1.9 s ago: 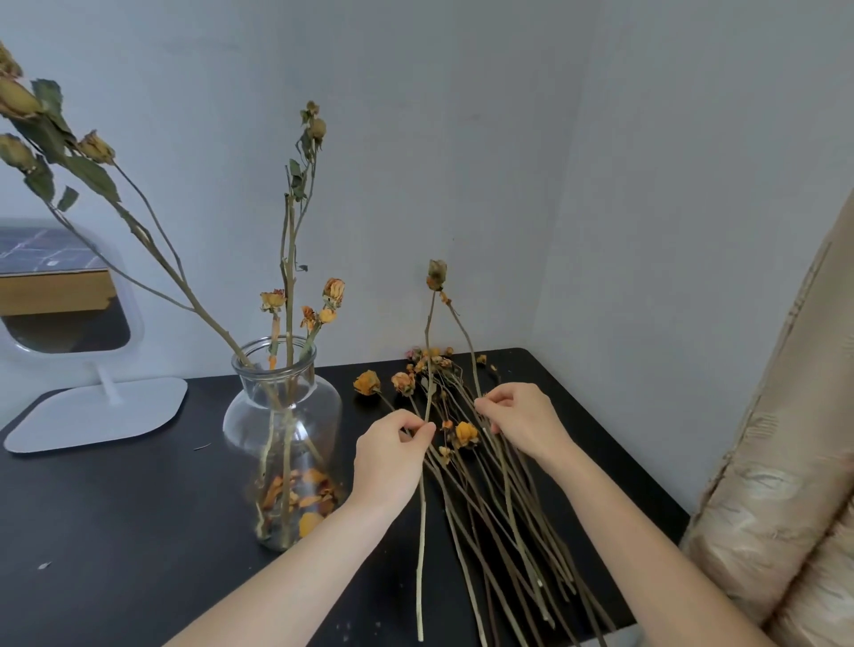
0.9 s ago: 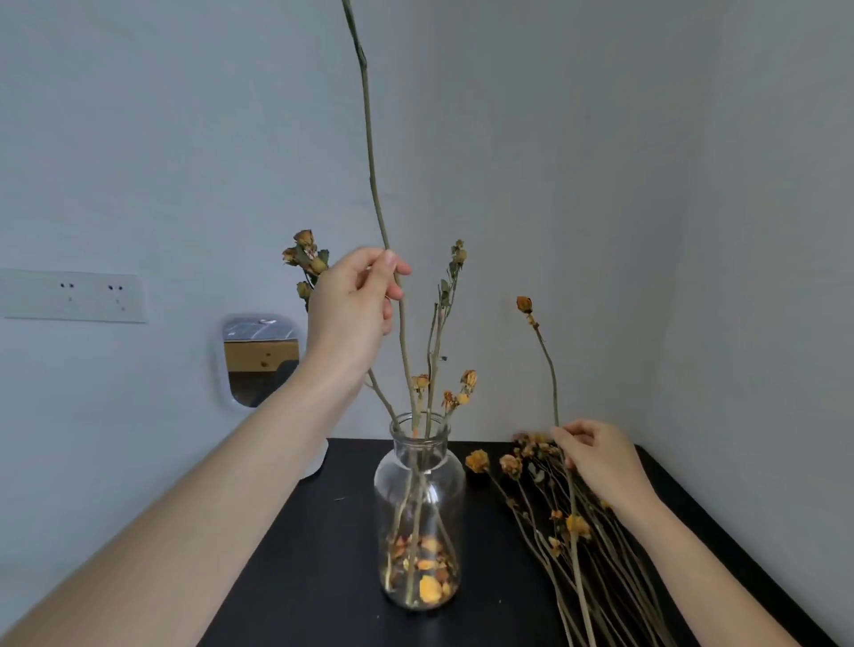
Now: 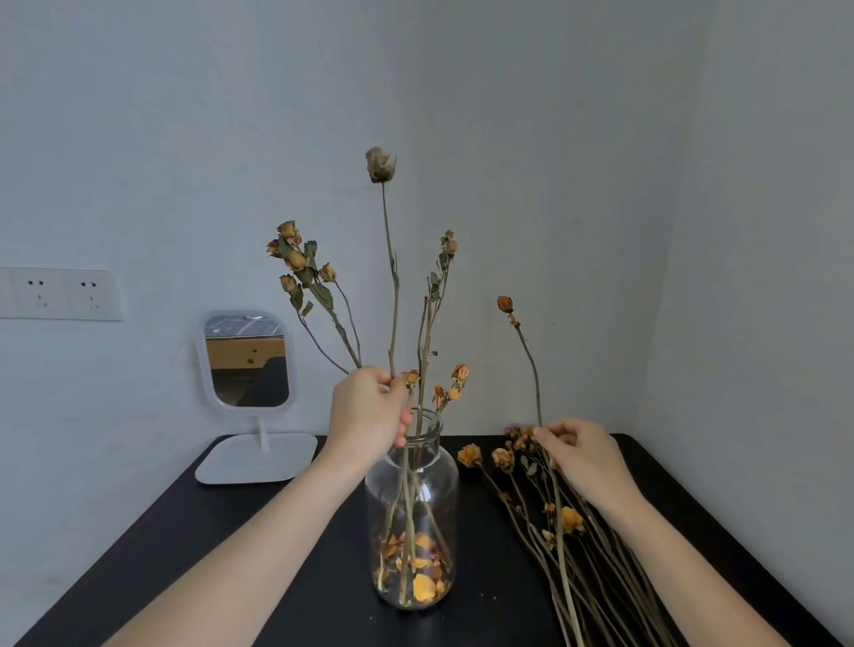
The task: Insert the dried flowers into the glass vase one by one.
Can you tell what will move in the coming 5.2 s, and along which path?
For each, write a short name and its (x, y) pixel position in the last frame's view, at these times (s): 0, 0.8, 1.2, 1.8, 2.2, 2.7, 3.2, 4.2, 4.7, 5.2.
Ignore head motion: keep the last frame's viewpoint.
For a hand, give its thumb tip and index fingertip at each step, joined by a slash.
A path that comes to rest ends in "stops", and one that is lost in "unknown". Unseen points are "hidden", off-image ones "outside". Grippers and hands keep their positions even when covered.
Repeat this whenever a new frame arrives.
pale greenish dried rose: (392, 363) (402, 400) (399, 391) stops
long-stemmed orange rosebud: (550, 460) (542, 429) (539, 299) (489, 287) (413, 379) (392, 372) (417, 353) (443, 373) stops
left hand: (401, 370)/(401, 370) (408, 385)/(397, 365) (435, 467)/(401, 416) (454, 452)/(426, 420) (453, 447)/(423, 421) (454, 448)/(420, 415) (453, 449)/(419, 415) (454, 447)/(419, 423) (479, 563)/(464, 545) (532, 534)/(522, 548)
right hand: (533, 426)/(529, 431) (528, 389)/(523, 391) (542, 283)/(529, 294) (475, 301)/(469, 310) (434, 347)/(438, 355) (383, 326)/(403, 338) (414, 314)/(415, 321) (443, 335)/(446, 334) (517, 374)/(516, 377) (588, 532)/(585, 535)

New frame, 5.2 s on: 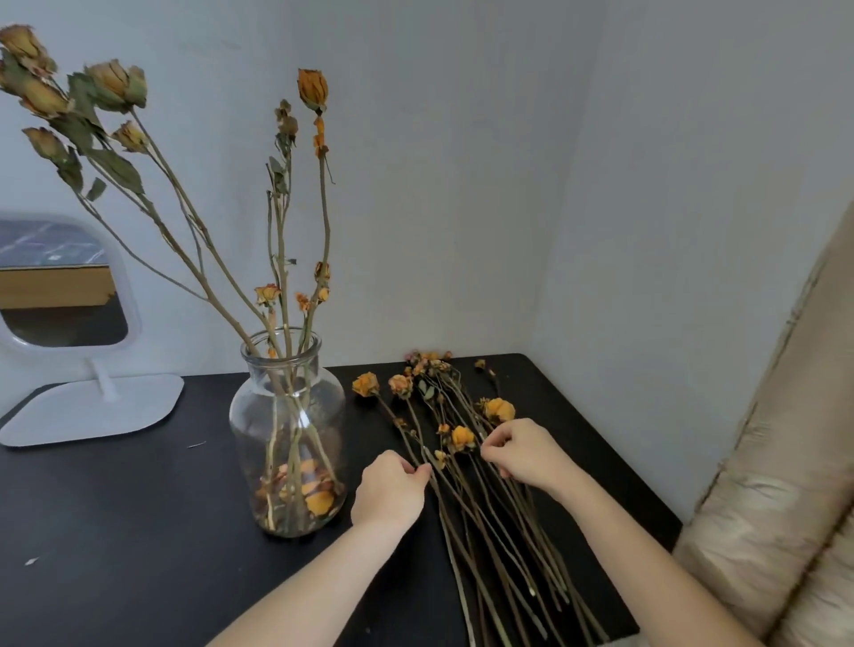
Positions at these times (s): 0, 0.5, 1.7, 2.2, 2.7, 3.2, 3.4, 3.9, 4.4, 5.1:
large yellow dried rose: (435, 483) (435, 483) (431, 385) (279, 80) outside (289, 178) (319, 266) (326, 316) (336, 307) (336, 307)
small dark red rosebud: hidden (463, 494) (489, 426) (454, 414) (439, 420) (435, 423) (432, 419) (426, 393) (438, 271) (369, 262)
left hand: (424, 456)/(414, 471) (426, 461)/(411, 476) (433, 345)/(440, 353) (269, 59)/(283, 85) outside (270, 158)/(276, 168) (308, 255)/(311, 265) (319, 320)/(313, 314) (308, 393)/(288, 352) (343, 366)/(310, 337)
right hand: (478, 448)/(475, 452) (439, 480)/(446, 484) (476, 389)/(469, 399) (441, 367)/(433, 377) (426, 373)/(420, 379) (421, 374)/(413, 383) (417, 369)/(409, 383) (424, 348)/(413, 350) (446, 255)/(428, 261) (370, 254)/(361, 258)

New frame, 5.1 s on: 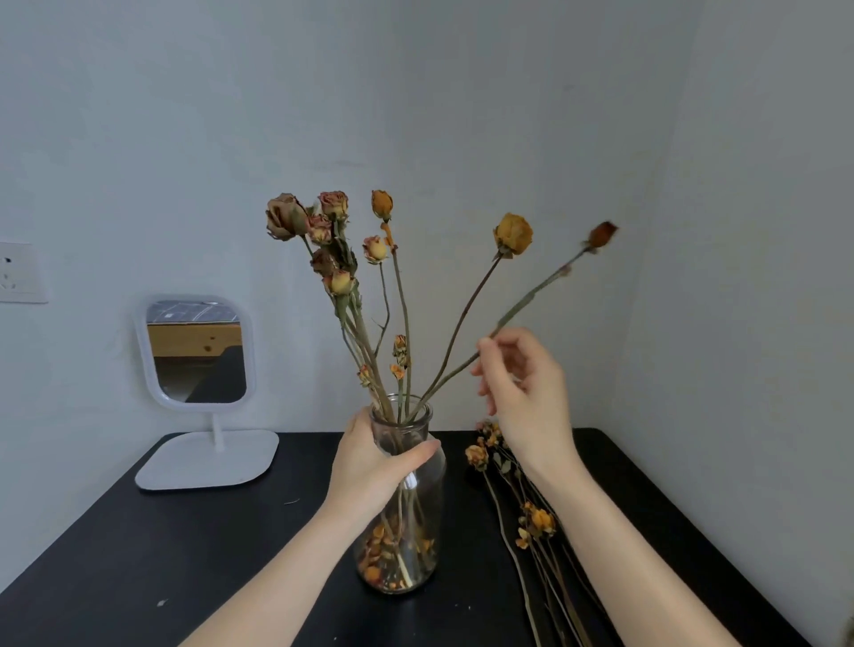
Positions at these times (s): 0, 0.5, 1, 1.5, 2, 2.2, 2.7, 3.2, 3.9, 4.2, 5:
small dark red rosebud: (480, 352) (417, 423) (409, 434) (399, 435) stops
peach dried rose with pale stem: (514, 556) (514, 556) (514, 556) (514, 556) (514, 556) (534, 607) (523, 601) (520, 582) (526, 461) (479, 361) (391, 211)
orange dried rose with wavy stem: hidden hidden hidden hidden (590, 532) (590, 532) (585, 533) (592, 490) (597, 478) (603, 458) (585, 468)
left hand: (443, 441)/(412, 411) (441, 440)/(410, 410) (440, 449)/(413, 405) (401, 499)/(358, 487) (532, 555)/(512, 551) (524, 550)/(502, 549) (513, 544)/(507, 565) (519, 521)/(521, 548) (534, 453)/(539, 467) (490, 365)/(500, 379) (391, 212)/(399, 220)
right hand: (479, 343)/(472, 348) (425, 376)/(423, 387) (405, 397)/(401, 405) (464, 422)/(461, 415) (589, 513)/(584, 508) (572, 516)/(572, 512) (571, 517)/(575, 525) (581, 484)/(579, 493) (580, 455)/(577, 466) (589, 437)/(583, 440) (566, 443)/(564, 455)

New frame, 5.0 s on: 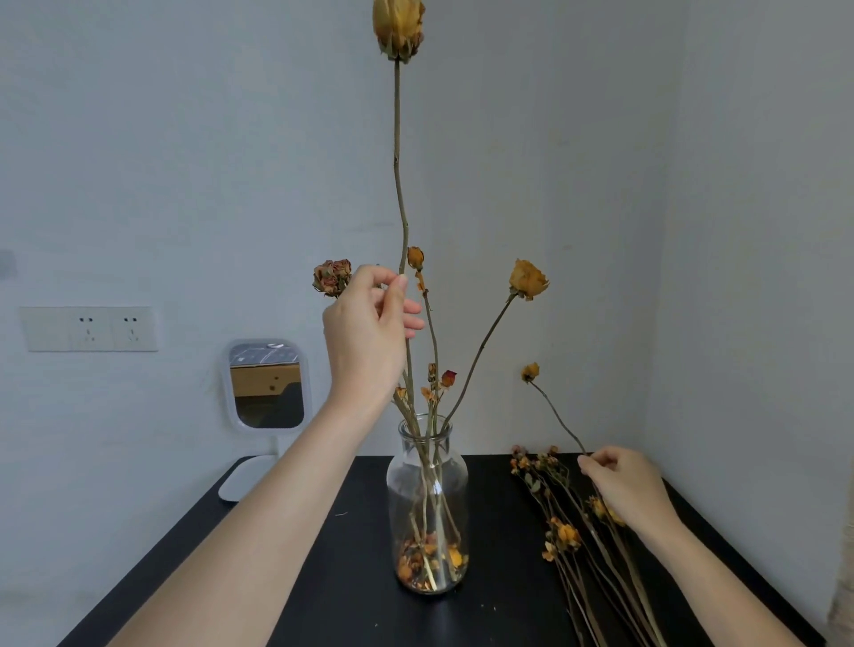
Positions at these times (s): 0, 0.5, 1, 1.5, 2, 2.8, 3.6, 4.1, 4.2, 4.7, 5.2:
clear glass vase: (428, 507) (428, 507) (428, 507) (428, 507) (423, 502) (414, 502) (409, 501) stops
peach dried rose with pale stem: (403, 267) (434, 355) (428, 407) (379, 412) stops
orange dried rose with wavy stem: (595, 478) (589, 477) (582, 467) (588, 364) (590, 285) (468, 343) (433, 387) (430, 393) (429, 393) (423, 399) (423, 399)
left hand: (397, 271)/(404, 275) (434, 350)/(437, 350) (437, 388)/(438, 387) (432, 464)/(391, 442) (444, 453)/(422, 429) (424, 459)/(404, 420) (432, 447)/(407, 417) (421, 442)/(403, 414) (422, 445)/(398, 413) (505, 558)/(510, 553) (592, 537)/(585, 558)
right hand: (577, 455)/(577, 467) (574, 458)/(574, 465) (566, 446)/(566, 453) (575, 373)/(567, 381) (557, 319)/(549, 332) (432, 390)/(431, 398) (428, 378)/(422, 383) (428, 382)/(426, 391) (426, 384)/(424, 391) (545, 468)/(541, 462) (625, 547)/(633, 555)

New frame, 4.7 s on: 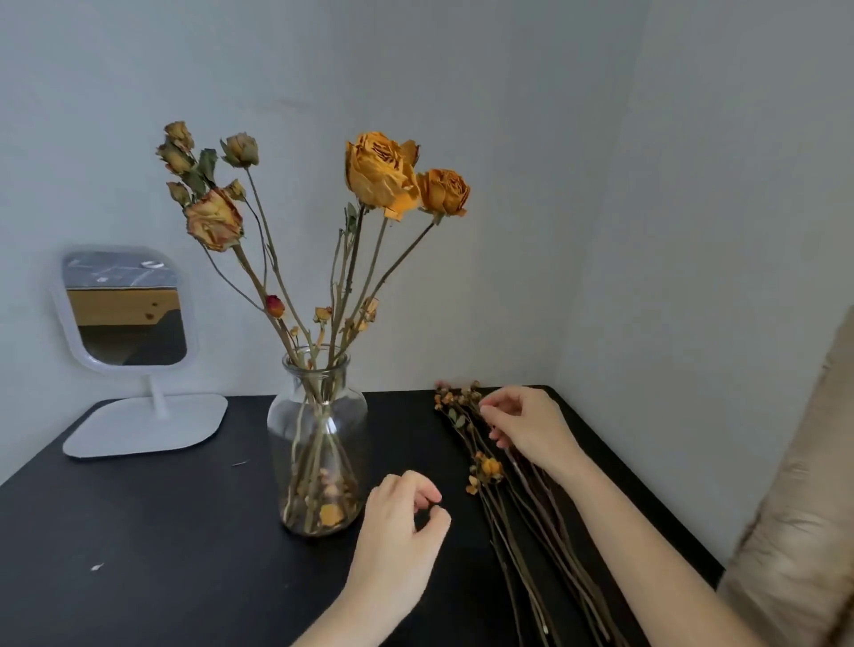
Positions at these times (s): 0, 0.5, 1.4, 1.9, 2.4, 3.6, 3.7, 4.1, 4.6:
branched spray of pale dried roses: hidden (517, 493) (532, 468) (549, 372) (267, 135) (290, 198) (297, 208) (316, 309) (315, 335)
yellow dried rose with crooked stem: (583, 534) (583, 534) (606, 503) (601, 497) (558, 488) (538, 463) (537, 466) (537, 466) (513, 443)
left hand: (438, 505)/(445, 499) (519, 471)/(511, 491) (535, 425)/(541, 448) (565, 394)/(569, 415) (281, 235)/(300, 248) (294, 234)/(297, 238) (303, 244)/(305, 252) (324, 273)/(321, 278) (327, 332)/(315, 319)
right hand: (481, 407)/(477, 401) (545, 477)/(553, 484) (557, 441)/(558, 456) (545, 415)/(545, 431) (508, 403)/(505, 420) (496, 396)/(494, 407) (494, 395)/(491, 405) (493, 395)/(490, 407) (476, 371)/(473, 380)

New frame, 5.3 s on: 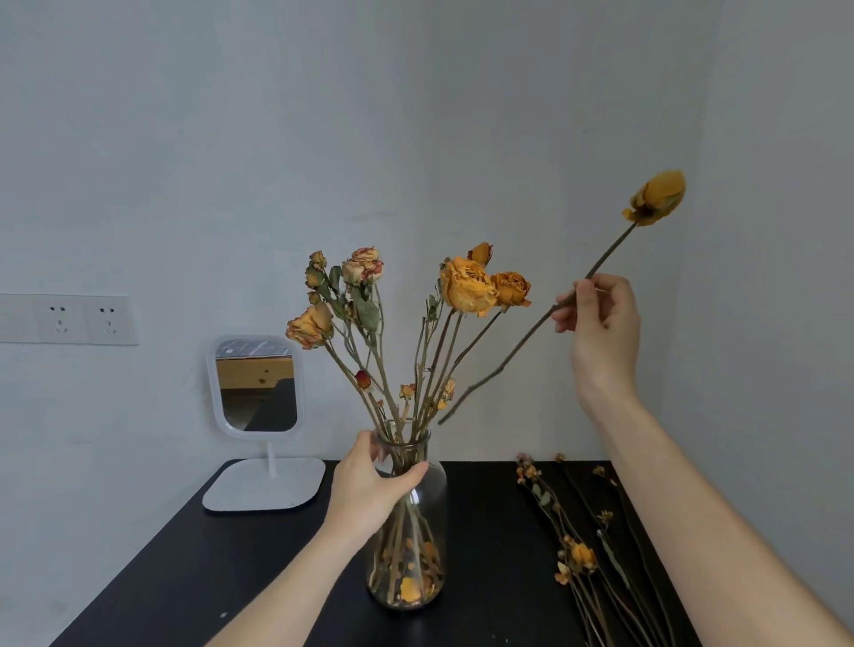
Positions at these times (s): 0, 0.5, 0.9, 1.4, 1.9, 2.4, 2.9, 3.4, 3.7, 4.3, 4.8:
yellow dried rose with crooked stem: (560, 304) (489, 313) (455, 314) (405, 375) (391, 404) (400, 417) (406, 389) (415, 403) (405, 416) (399, 431) (396, 431)
left hand: (429, 462)/(400, 435) (416, 469)/(395, 429) (430, 459)/(400, 426) (423, 461)/(396, 431) (428, 460)/(397, 432) (428, 460)/(398, 433) (426, 459)/(394, 426) (425, 458)/(396, 430) (424, 460)/(399, 432) (423, 462)/(401, 429) (412, 471)/(373, 431)
right hand: (588, 282)/(580, 281) (514, 284)/(504, 288) (470, 279)/(462, 283) (408, 344)/(412, 354) (383, 366)/(389, 370) (398, 383)/(403, 388) (407, 359)/(390, 368) (422, 359)/(425, 399) (418, 360)/(418, 369) (402, 378)/(407, 376) (403, 380)/(409, 376)

